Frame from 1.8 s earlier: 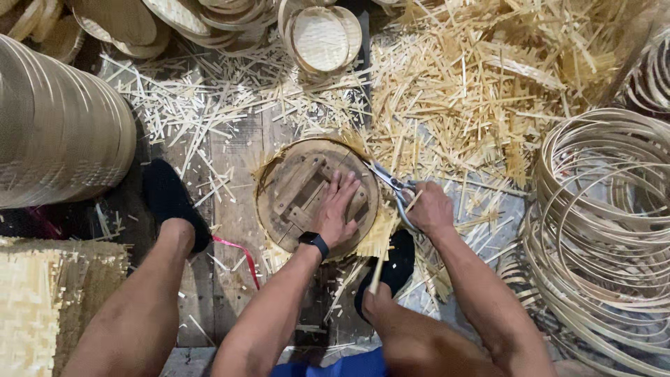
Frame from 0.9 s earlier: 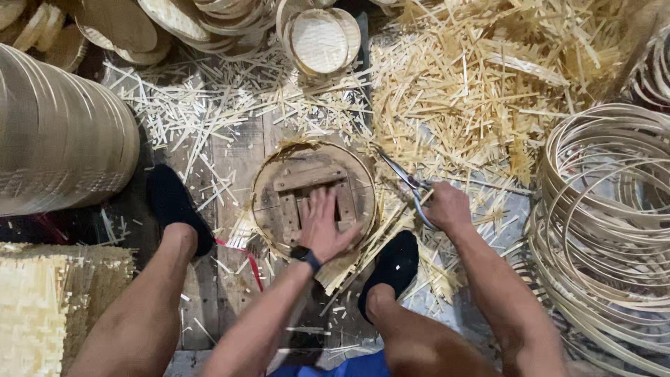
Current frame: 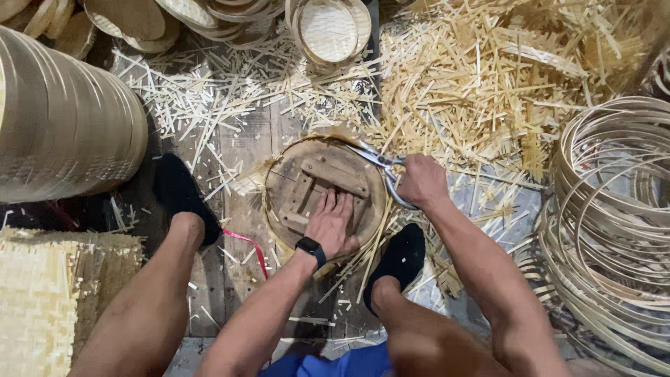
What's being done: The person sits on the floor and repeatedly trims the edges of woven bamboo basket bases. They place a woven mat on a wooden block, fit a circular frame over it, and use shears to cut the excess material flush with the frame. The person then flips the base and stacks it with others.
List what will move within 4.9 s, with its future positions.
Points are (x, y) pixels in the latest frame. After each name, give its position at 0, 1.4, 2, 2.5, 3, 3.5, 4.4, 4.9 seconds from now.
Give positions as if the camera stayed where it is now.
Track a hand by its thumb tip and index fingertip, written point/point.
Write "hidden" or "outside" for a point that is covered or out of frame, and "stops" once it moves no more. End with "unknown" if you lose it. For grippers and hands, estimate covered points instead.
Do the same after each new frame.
left hand: (353, 241)/(347, 196) (363, 224)/(346, 173) (348, 235)/(356, 183) (338, 240)/(359, 197) (359, 214)/(332, 183) (353, 235)/(338, 187) (329, 242)/(344, 207) (321, 240)/(345, 217)

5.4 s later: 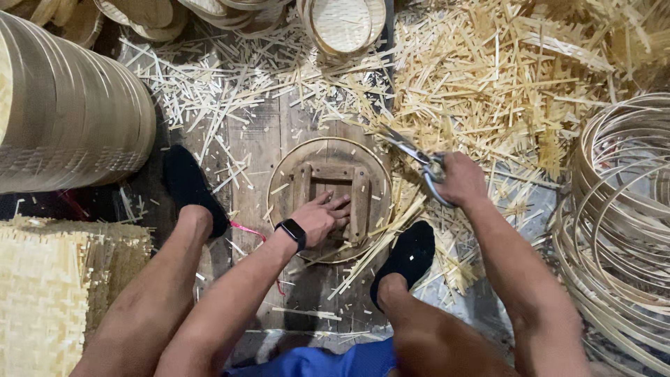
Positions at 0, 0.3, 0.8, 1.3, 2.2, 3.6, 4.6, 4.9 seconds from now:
metal shears: (425, 163) (395, 160) (437, 173) (484, 153) (428, 161) (448, 169) stops
round wooden block with handle frame: (331, 199) (331, 199) (331, 199) (331, 199) (331, 199) (332, 205) (339, 171) (339, 170)
round woven bamboo basket base with rim: (331, 200) (331, 200) (331, 200) (331, 200) (331, 200) (332, 205) (338, 172) (339, 171)
left hand: (328, 228)/(348, 219) (329, 236)/(348, 220) (331, 240)/(348, 224) (345, 248)/(348, 223) (355, 205)/(334, 211) (295, 161)/(288, 157) (319, 232)/(319, 229) (322, 232)/(320, 230)
right hand: (426, 173)/(439, 166) (406, 174)/(420, 161) (425, 182)/(439, 186) (465, 166)/(476, 179) (431, 173)/(442, 169) (385, 219)/(393, 217) (392, 204)/(396, 202) (393, 204)/(398, 201)

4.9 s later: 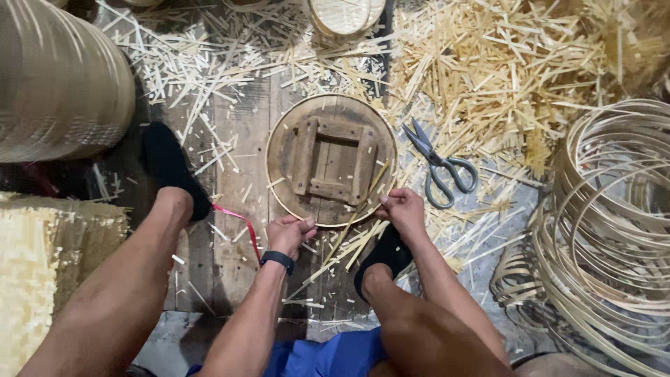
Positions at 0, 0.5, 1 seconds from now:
round wooden block with handle frame: (332, 159) (349, 148) (389, 198)
round woven bamboo basket base with rim: (332, 160) (334, 155) (334, 132)
left hand: (310, 220)/(307, 218) (293, 174)/(286, 167) (273, 156)/(261, 133)
right hand: (383, 197)/(388, 195) (342, 139)/(341, 134) (427, 194)/(397, 179)

